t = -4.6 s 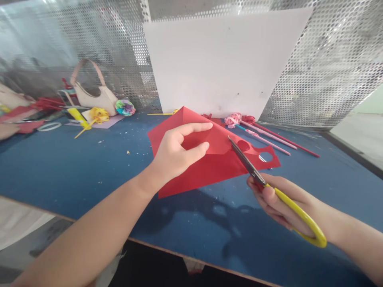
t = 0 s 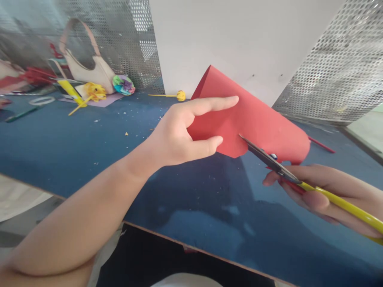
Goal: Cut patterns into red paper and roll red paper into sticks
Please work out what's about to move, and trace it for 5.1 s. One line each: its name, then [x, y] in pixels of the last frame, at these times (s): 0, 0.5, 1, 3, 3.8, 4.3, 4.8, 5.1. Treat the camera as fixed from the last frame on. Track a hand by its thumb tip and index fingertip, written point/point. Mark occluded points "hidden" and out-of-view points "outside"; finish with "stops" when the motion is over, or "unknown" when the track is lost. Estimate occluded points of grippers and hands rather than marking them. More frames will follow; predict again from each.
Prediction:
red paper sheet with round holes: [245, 120] [248, 120] [247, 125] [245, 130] [241, 143] [240, 141] [238, 139] [243, 124]
scissors with yellow and red handles: [302, 185] [301, 186] [301, 189] [308, 195] [308, 201] [301, 195] [294, 188] [288, 181]
left hand: [218, 141]/[238, 103] [221, 139]/[240, 100] [213, 144]/[239, 108] [214, 151]/[238, 112] [204, 157]/[246, 129] unknown
right hand: [294, 199]/[272, 186] [299, 198]/[272, 188] [302, 207]/[270, 192] [306, 204]/[279, 191] [305, 208]/[282, 204] unknown

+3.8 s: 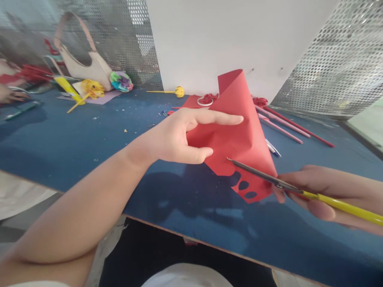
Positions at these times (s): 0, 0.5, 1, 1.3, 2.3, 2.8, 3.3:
red paper sheet with round holes: [238, 137] [237, 135] [235, 133] [240, 118] [247, 114] stops
scissors with yellow and red handles: [304, 194] [298, 188] [290, 181] [284, 174] [288, 185] [288, 191] [288, 191]

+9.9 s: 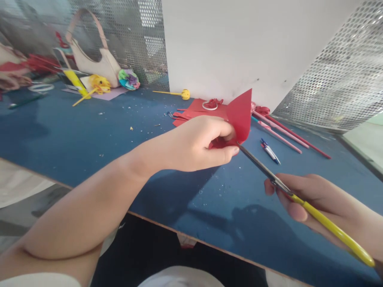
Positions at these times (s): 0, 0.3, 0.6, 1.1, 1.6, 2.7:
red paper sheet with round holes: [239, 117] [235, 110] [248, 111] [255, 112] [261, 119] [254, 130]
scissors with yellow and red handles: hidden hidden [297, 198] [298, 198] [297, 197] [289, 197]
left hand: [234, 151]/[221, 154] [237, 146]/[224, 150] [249, 144]/[236, 145] [245, 136]/[241, 144] [247, 136]/[241, 144] [239, 147]/[235, 151]

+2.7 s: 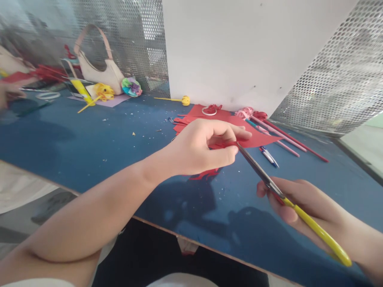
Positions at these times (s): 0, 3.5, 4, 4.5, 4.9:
red paper sheet with round holes: [248, 137] [206, 130] [213, 144] [218, 157] [220, 174]
scissors with yellow and red handles: [285, 200] [278, 163] [253, 158] [233, 154] [233, 173]
left hand: [235, 152]/[231, 156] [181, 98]/[177, 100] unknown
right hand: [283, 214]/[262, 201] [260, 160]/[266, 164] unknown

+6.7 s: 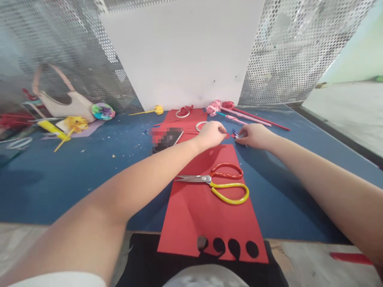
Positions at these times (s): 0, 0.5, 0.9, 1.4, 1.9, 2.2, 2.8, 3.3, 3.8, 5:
red paper sheet with round holes: [209, 203] [209, 203] [209, 203] [209, 203] [209, 203] [209, 203] [209, 203] [210, 191] [207, 187] [206, 187]
scissors with yellow and red handles: [214, 181] [214, 181] [214, 181] [214, 181] [214, 181] [211, 182] [251, 179] [265, 182] stops
left hand: [227, 136]/[226, 135] [236, 134]/[232, 130] [237, 135]/[233, 131] [236, 130]/[228, 134] [206, 212]/[203, 205] [184, 267]/[193, 227] [181, 248]/[196, 225] [183, 217]/[187, 208] [184, 208]/[183, 205] [169, 224]/[184, 215]
right hand: [235, 140]/[237, 136] [237, 141]/[239, 139] [238, 141]/[239, 138] [235, 139]/[237, 133] [231, 142]/[233, 141] [208, 196]/[206, 182] [255, 188]/[245, 179] [244, 237]/[232, 236] [230, 213]/[229, 198] [227, 225]/[218, 222]

